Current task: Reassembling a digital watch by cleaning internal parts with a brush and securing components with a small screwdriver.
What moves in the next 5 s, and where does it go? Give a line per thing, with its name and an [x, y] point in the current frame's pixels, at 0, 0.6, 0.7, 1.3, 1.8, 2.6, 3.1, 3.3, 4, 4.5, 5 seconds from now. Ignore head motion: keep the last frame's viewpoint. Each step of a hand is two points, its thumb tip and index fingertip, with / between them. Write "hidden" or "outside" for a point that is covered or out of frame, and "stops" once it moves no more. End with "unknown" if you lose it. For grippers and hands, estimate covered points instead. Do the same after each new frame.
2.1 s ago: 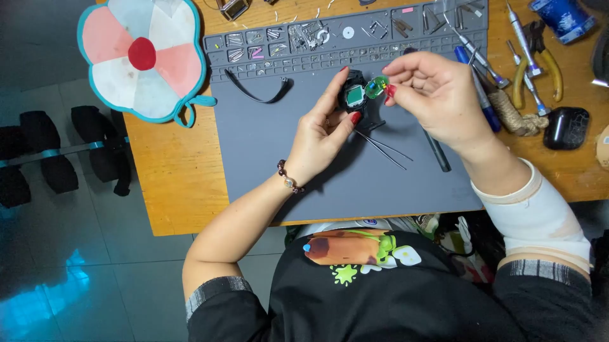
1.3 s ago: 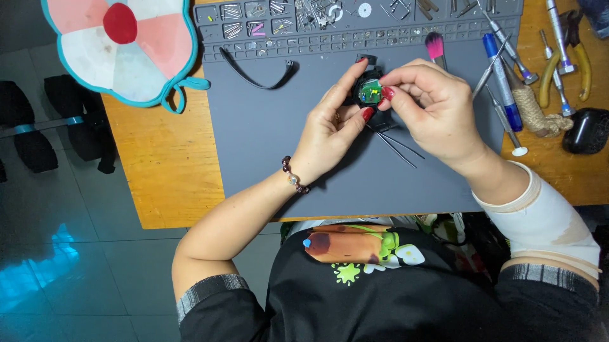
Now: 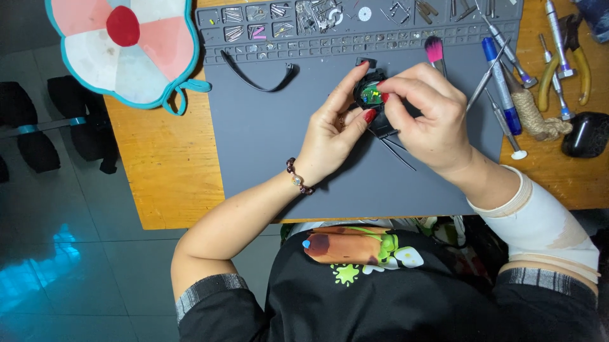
black digital watch body: [371, 94] [371, 94] [370, 93] [369, 95] [362, 91] [371, 92] [384, 86] [380, 94] [266, 51] [298, 52] [309, 53]
round green circuit board: [372, 94] [371, 93] [370, 93] [369, 94] [362, 91] [370, 90] [383, 85] [381, 93] [264, 47] [299, 48] [309, 51]
small black strap keeper loop: [368, 62] [368, 62] [368, 62] [368, 62] [368, 62] [368, 62] [368, 62] [368, 62] [368, 62] [369, 59] [378, 79]
left hand: [371, 115]/[364, 71] [370, 114]/[364, 66] [368, 114]/[362, 67] [359, 102]/[363, 73] [355, 97]/[356, 70] [360, 99]/[363, 71] [350, 97]/[354, 110] [361, 102]/[355, 84] [260, 58]/[253, 52] [295, 56]/[299, 49] [304, 57]/[303, 42]
right hand: [392, 86]/[381, 87] [389, 83]/[395, 75] [401, 75]/[400, 69] [375, 97]/[382, 77] [375, 103]/[374, 71] [377, 95]/[382, 73] [394, 82]/[405, 65] [391, 96]/[403, 70] [472, 18]/[471, 17] [375, 67]/[375, 55] [384, 84]/[387, 79]

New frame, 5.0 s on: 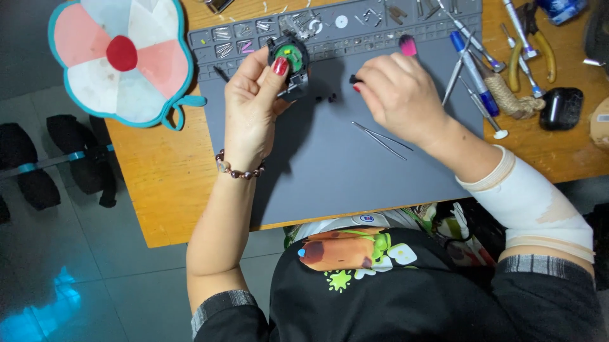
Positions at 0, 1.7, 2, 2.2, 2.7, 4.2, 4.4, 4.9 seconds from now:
black digital watch body: [288, 60] [230, 62] [320, 89] [332, 93] [343, 88] [332, 125] stops
round green circuit board: [288, 59] [234, 57] [322, 90] [332, 94] [342, 89] hidden [330, 124] [330, 124]
round metal watch back cover: hidden hidden outside [384, 32] [390, 71] [340, 100] [303, 72] [338, 64]
pink-bristled brush: [408, 48] [408, 48] [408, 48] [408, 48] [408, 48] [408, 48] [408, 48] [408, 70]
small black strap keeper loop: [354, 80] [374, 110] stops
left hand: [284, 64]/[282, 51] [228, 68]/[208, 28] [314, 100]/[312, 65] [330, 119]/[325, 68] [347, 104]/[333, 63] [333, 106]/[334, 93] [297, 73]/[299, 64] [331, 76]/[335, 61]

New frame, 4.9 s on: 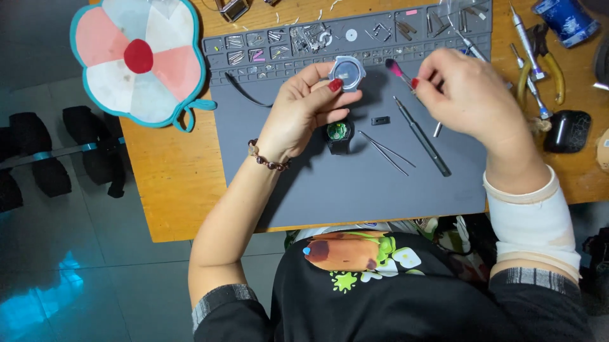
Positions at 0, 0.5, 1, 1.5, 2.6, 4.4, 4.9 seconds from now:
round metal watch back cover: [347, 73] [333, 84] [360, 71] [358, 69] [356, 73] [418, 42] [421, 43]
pink-bristled brush: [414, 85] [403, 103] [433, 55] [426, 58] [399, 63] [459, 55] [461, 55]
left hand: [340, 85]/[345, 70] [332, 94]/[334, 63] [352, 93]/[361, 61] [354, 91]/[358, 54] [354, 94]/[357, 54] unknown
right hand: [423, 82]/[426, 81] [412, 111]/[420, 101] [436, 49]/[431, 49] [432, 66]/[435, 49] [399, 74]/[399, 65] [440, 31]/[437, 35] [442, 33]/[439, 36]

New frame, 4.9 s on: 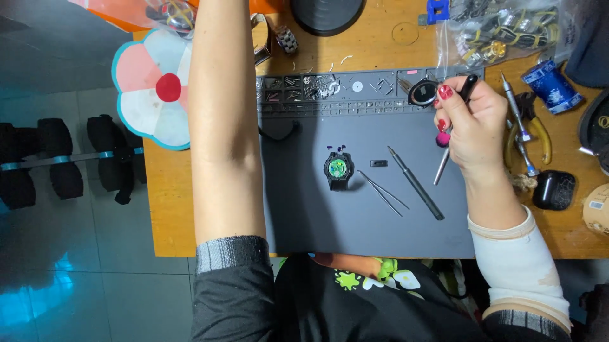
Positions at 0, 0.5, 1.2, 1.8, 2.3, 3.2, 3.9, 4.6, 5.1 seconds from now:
black digital watch body: [338, 168] [338, 168] [338, 168] [338, 168] [338, 168] [338, 168] [333, 164] [358, 152] [360, 145]
round green circuit board: [338, 168] [338, 168] [338, 168] [338, 168] [338, 168] [338, 168] [333, 164] [358, 150] [353, 143]
round metal watch back cover: [423, 93] [425, 95] [371, 102] [370, 100] [371, 98] [368, 100] [358, 189] [384, 140] [361, 144]
pink-bristled brush: [457, 109] [458, 113] [443, 102] [408, 131] [460, 104] hidden [483, 103] stops
right hand: [442, 87]/[439, 89] [443, 90]/[440, 93] [432, 96]/[433, 90] [399, 121]/[400, 121] [472, 94]/[459, 93] [448, 94]/[456, 86] [366, 179]/[371, 190] [399, 139]/[399, 131] [376, 143]/[374, 137]

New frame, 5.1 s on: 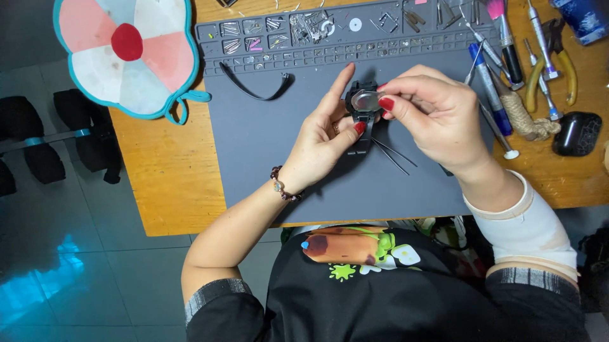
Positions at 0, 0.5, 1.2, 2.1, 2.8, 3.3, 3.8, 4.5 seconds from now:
black digital watch body: [364, 103] [350, 95] [357, 100] [357, 102] [357, 106] [357, 102] [358, 111] [357, 112]
round metal watch back cover: [366, 101] [375, 94] [359, 99] [357, 101] [356, 104] [357, 102] [357, 111] [356, 111]
left hand: [361, 125]/[353, 69] [346, 115]/[339, 67] [349, 120]/[342, 78] [348, 121]/[341, 80] [347, 110]/[346, 84] [346, 110]/[347, 86] [354, 119]/[355, 99] [355, 115]/[355, 101]
right hand: [384, 98]/[381, 91] [388, 90]/[390, 79] [379, 93]/[376, 83] [376, 94]/[372, 86] [369, 93]/[370, 88] [385, 91]/[380, 77] [370, 100]/[368, 98] [370, 99]/[366, 100]

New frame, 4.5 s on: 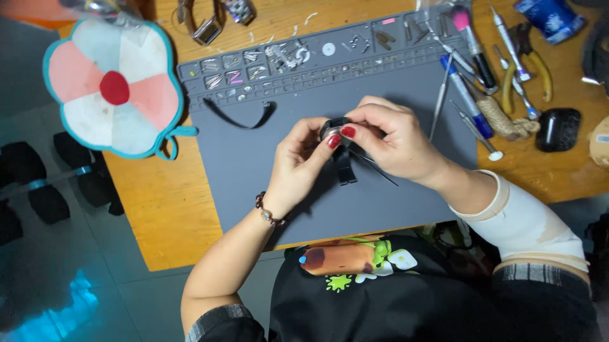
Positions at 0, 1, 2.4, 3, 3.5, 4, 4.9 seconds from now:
black digital watch body: [336, 136] [293, 130] [340, 166] [341, 164] [345, 166] [337, 167] [325, 167]
round metal watch back cover: [335, 135] [292, 125] [342, 161] [342, 162] [348, 166] [343, 168] [333, 169]
silver precision screwdriver with purple cap: [509, 44] [509, 44] [509, 44] [509, 44] [508, 31] [507, 37] [319, 62]
left hand: [335, 138]/[334, 124] [295, 131]/[290, 115] [343, 167]/[342, 150] [341, 168]/[344, 152] [342, 170]/[349, 158] [335, 169]/[344, 158] [325, 169]/[334, 159]
right hand: [346, 123]/[342, 125] [446, 160]/[455, 156] [428, 158]/[432, 152] [515, 51]/[528, 43] [509, 34]/[515, 32] [517, 15]/[502, 12] [310, 57]/[293, 49]

